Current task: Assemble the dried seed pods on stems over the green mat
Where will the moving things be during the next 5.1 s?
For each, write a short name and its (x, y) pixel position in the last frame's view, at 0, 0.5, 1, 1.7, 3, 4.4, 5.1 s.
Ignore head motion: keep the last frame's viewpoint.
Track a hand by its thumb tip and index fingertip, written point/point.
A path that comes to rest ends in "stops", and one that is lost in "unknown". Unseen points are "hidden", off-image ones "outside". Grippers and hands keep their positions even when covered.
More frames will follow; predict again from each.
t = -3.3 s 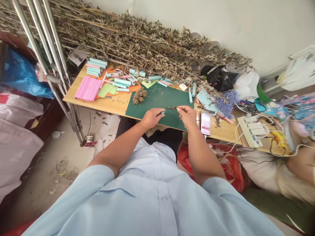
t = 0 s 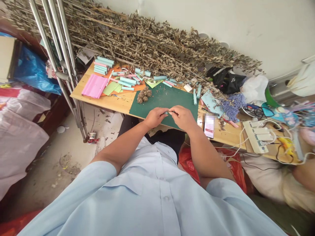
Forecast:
right hand: (171, 112)/(168, 113) (170, 112)/(168, 112) (171, 112)/(168, 114) (170, 112)/(166, 110) (178, 110)/(177, 107) (170, 112)/(167, 113) (170, 112)/(165, 110)

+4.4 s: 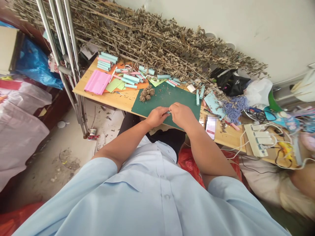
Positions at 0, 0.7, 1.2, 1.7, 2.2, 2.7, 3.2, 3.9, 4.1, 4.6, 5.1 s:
right hand: (173, 112)/(169, 113) (172, 111)/(168, 109) (171, 115)/(172, 113) (172, 113)/(169, 113) (171, 114)/(170, 113) (172, 111)/(170, 111) (174, 113)/(171, 111) (178, 110)/(177, 104) (175, 109)/(175, 102) (173, 111)/(173, 107) (173, 112)/(169, 114)

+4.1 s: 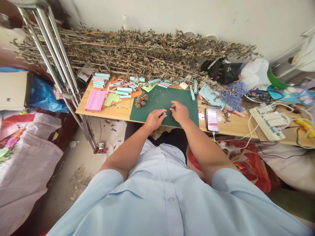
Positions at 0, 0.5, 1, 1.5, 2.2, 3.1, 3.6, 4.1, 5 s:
light blue paper tube: (163, 114) (164, 115) (165, 115) (165, 115) (165, 114) (165, 115) (165, 114) (159, 110) (153, 111)
left hand: (165, 116)/(167, 111) (166, 116)/(167, 112) (167, 116)/(168, 112) (167, 116)/(169, 112) (166, 116)/(167, 112) (166, 116)/(168, 112) (166, 116)/(167, 113) (161, 110)/(161, 107) (154, 112)/(155, 108)
right hand: (172, 109)/(170, 103) (169, 112)/(168, 108) (168, 113)/(166, 115) (168, 112)/(165, 112) (171, 113)/(167, 113) (170, 115)/(165, 113) (172, 114)/(165, 113) (175, 116)/(173, 112) (159, 108)/(157, 101)

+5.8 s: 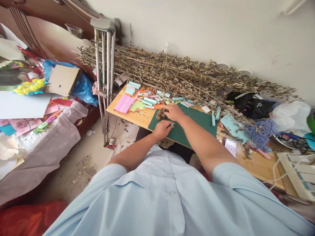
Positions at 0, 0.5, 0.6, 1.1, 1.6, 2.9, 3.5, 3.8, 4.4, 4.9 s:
light blue paper tube: (172, 125) (177, 126) (179, 128) (180, 130) stops
thin dried stem: hidden (185, 116) (187, 125) (186, 130) (188, 128) (192, 127) (193, 129) (192, 129) (186, 128) (185, 128)
brown dried seed pod: (164, 111) (185, 120) (186, 128) (185, 132) (186, 132) (188, 132) (189, 133) (188, 133) (185, 129) hidden
left hand: (173, 126)/(173, 125) (177, 128)/(178, 126) (180, 130)/(181, 127) (180, 131)/(182, 129) (181, 131)/(183, 130) stops
right hand: (166, 112)/(160, 107) (184, 121)/(185, 117) (187, 126)/(187, 124) (188, 129)/(186, 128) (187, 129)/(187, 127) (189, 127)/(189, 125) (188, 128)/(189, 127) (187, 128)/(188, 127) (184, 129)/(183, 126) (185, 130)/(183, 130)

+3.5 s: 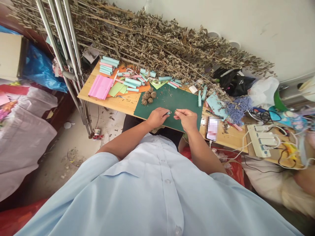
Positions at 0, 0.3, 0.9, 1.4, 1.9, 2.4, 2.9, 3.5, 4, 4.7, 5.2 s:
light blue paper tube: (168, 113) (168, 113) (168, 114) (168, 114) (168, 114) (168, 114) (168, 112) (165, 111) (165, 111) (159, 106) (159, 106)
thin dried stem: (180, 112) (179, 112) (173, 111) (172, 112) (172, 112) (171, 111) (171, 109) (177, 110) (181, 116) (180, 119) (184, 112)
left hand: (169, 115)/(170, 114) (169, 115)/(170, 114) (169, 115)/(170, 114) (169, 115)/(171, 114) (169, 115)/(170, 114) (169, 115)/(170, 114) (170, 114)/(170, 113) (168, 112)/(169, 109) (165, 114)/(162, 108) (176, 120)/(175, 119) (174, 116)/(174, 114)
right hand: (175, 111)/(176, 110) (174, 112)/(175, 111) (172, 113)/(170, 110) (172, 114)/(170, 114) (173, 114)/(172, 114) (173, 113)/(170, 114) (172, 112)/(170, 113) (173, 111)/(174, 111) (176, 116)/(177, 115) (175, 119)/(176, 119) (181, 112)/(182, 110)

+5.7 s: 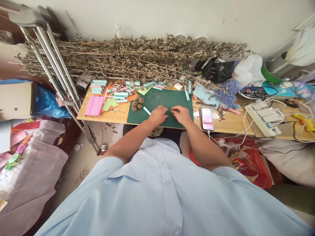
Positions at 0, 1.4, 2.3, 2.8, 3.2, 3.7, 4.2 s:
thin dried stem: (174, 110) (175, 109) (169, 114) stops
left hand: (166, 116)/(167, 113) (161, 109)/(165, 110) (168, 112)/(166, 112) (168, 113)/(166, 111) (168, 113)/(166, 111) stops
right hand: (171, 111)/(171, 110) (174, 110)/(172, 108) (166, 114)/(167, 113) (166, 114)/(167, 112) (168, 114)/(166, 114) stops

